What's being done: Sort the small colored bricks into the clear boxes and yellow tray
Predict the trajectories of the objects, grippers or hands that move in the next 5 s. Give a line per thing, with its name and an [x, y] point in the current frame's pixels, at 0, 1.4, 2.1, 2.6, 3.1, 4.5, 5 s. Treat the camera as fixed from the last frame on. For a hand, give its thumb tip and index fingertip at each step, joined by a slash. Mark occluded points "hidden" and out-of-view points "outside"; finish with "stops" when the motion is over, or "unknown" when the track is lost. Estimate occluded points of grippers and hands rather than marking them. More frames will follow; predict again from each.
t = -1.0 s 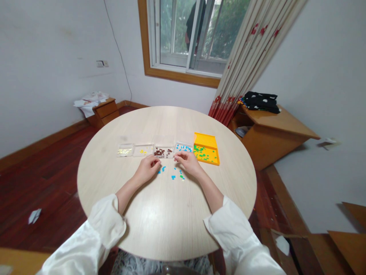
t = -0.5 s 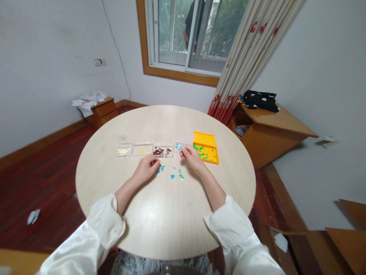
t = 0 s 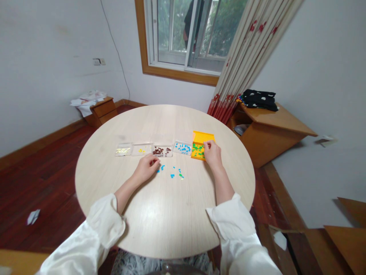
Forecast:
small green brick: [181, 176] [181, 173] hidden hidden hidden [175, 156] [189, 145]
small pale yellow brick: [182, 179] [182, 179] [182, 179] [178, 172] [173, 166] [162, 156] [148, 146]
left hand: [158, 161]/[158, 165] [158, 161]/[158, 165] [169, 169]/[169, 171] [182, 179]/[181, 180] [172, 167]/[174, 168] [162, 157]/[162, 158] [147, 148]/[146, 148]
right hand: [205, 143]/[203, 146] [183, 175]/[181, 175] [181, 166]/[180, 169] [183, 165]/[181, 167] [182, 161]/[180, 161] [175, 159]/[174, 156] [187, 147]/[188, 145]

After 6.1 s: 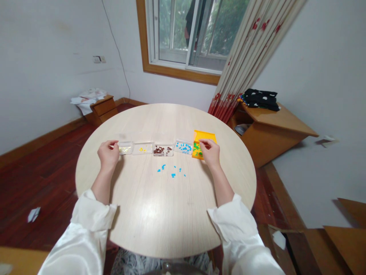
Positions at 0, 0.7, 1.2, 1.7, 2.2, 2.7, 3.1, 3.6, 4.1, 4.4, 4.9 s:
small blue brick: [175, 167] [175, 167] [175, 166] [175, 165] [189, 147] [189, 146] hidden hidden hidden hidden hidden
small blue brick: [180, 169] [180, 169] [180, 169] [180, 169] [180, 169] [180, 169] [180, 169] [179, 169] [179, 167] [181, 154] [190, 143]
left hand: [116, 145]/[119, 142] [115, 145]/[119, 143] [122, 145]/[126, 143] [146, 153]/[148, 153] [159, 163]/[159, 165] [160, 162]/[160, 164] [159, 166]/[166, 166] [160, 166]/[164, 166] [160, 166]/[163, 167] [161, 167]/[163, 167] [162, 168]/[163, 168]
right hand: [201, 143]/[198, 142] [189, 149]/[186, 149] [175, 165]/[174, 165] [176, 164]/[175, 166] [189, 148]/[187, 148] [190, 148]/[186, 146] [185, 166]/[177, 166] [182, 170]/[177, 172] [181, 166]/[178, 168] [183, 156]/[180, 157] [190, 148]/[187, 142]

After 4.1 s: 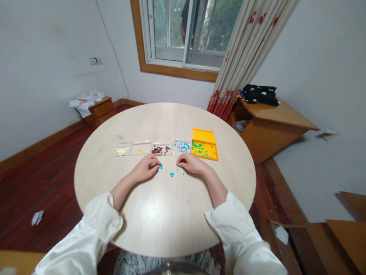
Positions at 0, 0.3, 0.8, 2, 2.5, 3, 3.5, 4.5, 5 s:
small blue brick: [177, 166] [179, 153] [188, 142] hidden hidden hidden hidden hidden hidden
small blue brick: [177, 170] [177, 170] [177, 170] [178, 169] [178, 158] [178, 156] [180, 149] hidden hidden
small blue brick: [161, 166] [161, 166] [161, 166] [158, 161] [158, 161] [157, 160] [157, 160] [156, 157] [167, 158]
left hand: [159, 166]/[161, 167] [160, 167]/[162, 167] [161, 168]/[162, 167] [157, 161]/[158, 163] [157, 162]/[158, 162] [157, 161]/[157, 162] [155, 162]/[154, 164] [155, 157]/[156, 158] [167, 157]/[168, 154]
right hand: [179, 165]/[177, 167] [181, 155]/[179, 156] [189, 147]/[185, 140] [180, 169]/[177, 171] [179, 159]/[177, 160] [179, 157]/[177, 157] [182, 150]/[178, 150] [176, 164]/[173, 163] [169, 159]/[166, 157]

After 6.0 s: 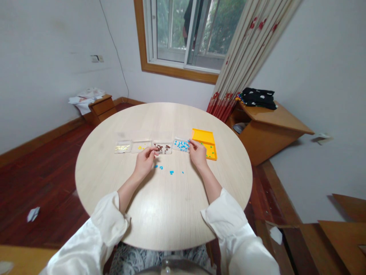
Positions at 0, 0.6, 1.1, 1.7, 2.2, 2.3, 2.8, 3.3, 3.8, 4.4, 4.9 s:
small blue brick: [156, 167] [156, 167] [157, 166] [157, 166] [157, 161] [157, 160] [160, 159] [160, 160] hidden hidden hidden
small blue brick: [161, 167] [161, 167] [161, 167] [161, 167] [162, 168] [161, 168] [168, 163] [169, 161] [170, 155] stops
left hand: [154, 151]/[158, 150] [158, 157]/[158, 159] [158, 167]/[159, 166] [158, 166]/[159, 168] [159, 161]/[159, 163] [159, 160]/[159, 162] [160, 160]/[161, 159] [162, 162]/[162, 160] [163, 161]/[161, 160] [161, 157]/[158, 157] [161, 158]/[159, 157]
right hand: [189, 144]/[187, 141] [174, 174]/[170, 171] [172, 174]/[170, 173] [170, 171]/[168, 171] [162, 171]/[159, 169] [162, 170]/[159, 170] [169, 164]/[167, 166] [170, 161]/[168, 163] [171, 157]/[169, 157] [173, 153]/[169, 153] [171, 155]/[169, 153]

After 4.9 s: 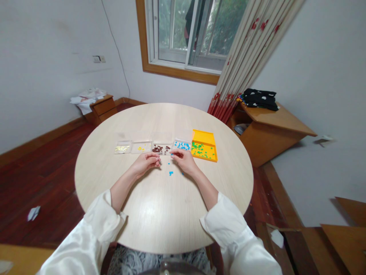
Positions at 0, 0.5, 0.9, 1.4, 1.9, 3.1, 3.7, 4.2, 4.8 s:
small blue brick: [172, 155] [173, 152] [185, 146] [189, 143] hidden hidden hidden hidden hidden
left hand: [161, 159]/[159, 158] [161, 159]/[159, 158] [160, 158]/[156, 160] [158, 156]/[154, 159] [156, 154]/[150, 159] [154, 153]/[150, 157] [154, 153]/[150, 157] [155, 153]/[150, 156] [157, 158]/[156, 154]
right hand: [171, 156]/[169, 154] [172, 153]/[171, 154] [184, 145]/[184, 147] [189, 144]/[187, 143] [184, 146]/[184, 146] [180, 150]/[181, 150] [180, 150]/[179, 144] [181, 147]/[180, 149] [187, 145]/[184, 142]

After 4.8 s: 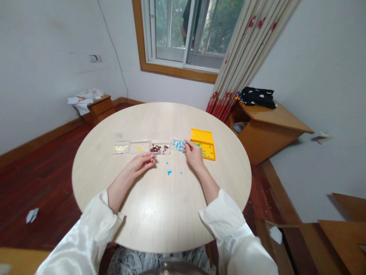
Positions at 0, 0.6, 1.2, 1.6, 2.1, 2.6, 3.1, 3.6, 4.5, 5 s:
small blue brick: [154, 157] [160, 159] [164, 158] [184, 145] hidden hidden hidden hidden hidden hidden
tiny blue brick: [167, 163] [167, 163] [167, 163] [167, 163] [167, 163] [167, 163] [167, 163] [167, 163] [168, 160] [185, 144]
left hand: [155, 157]/[153, 154] [159, 162]/[158, 160] [154, 159]/[158, 154] [153, 162]/[159, 153] [155, 162]/[159, 153] [156, 165]/[160, 150] [154, 166]/[159, 151] [153, 161]/[155, 155] stops
right hand: [185, 144]/[182, 141] [159, 160]/[158, 160] [165, 158]/[163, 159] [184, 146]/[181, 146] [182, 147]/[178, 146] [156, 165]/[156, 163] [158, 164]/[153, 162] [186, 145]/[183, 143] [169, 159]/[167, 161] [185, 146]/[181, 145]

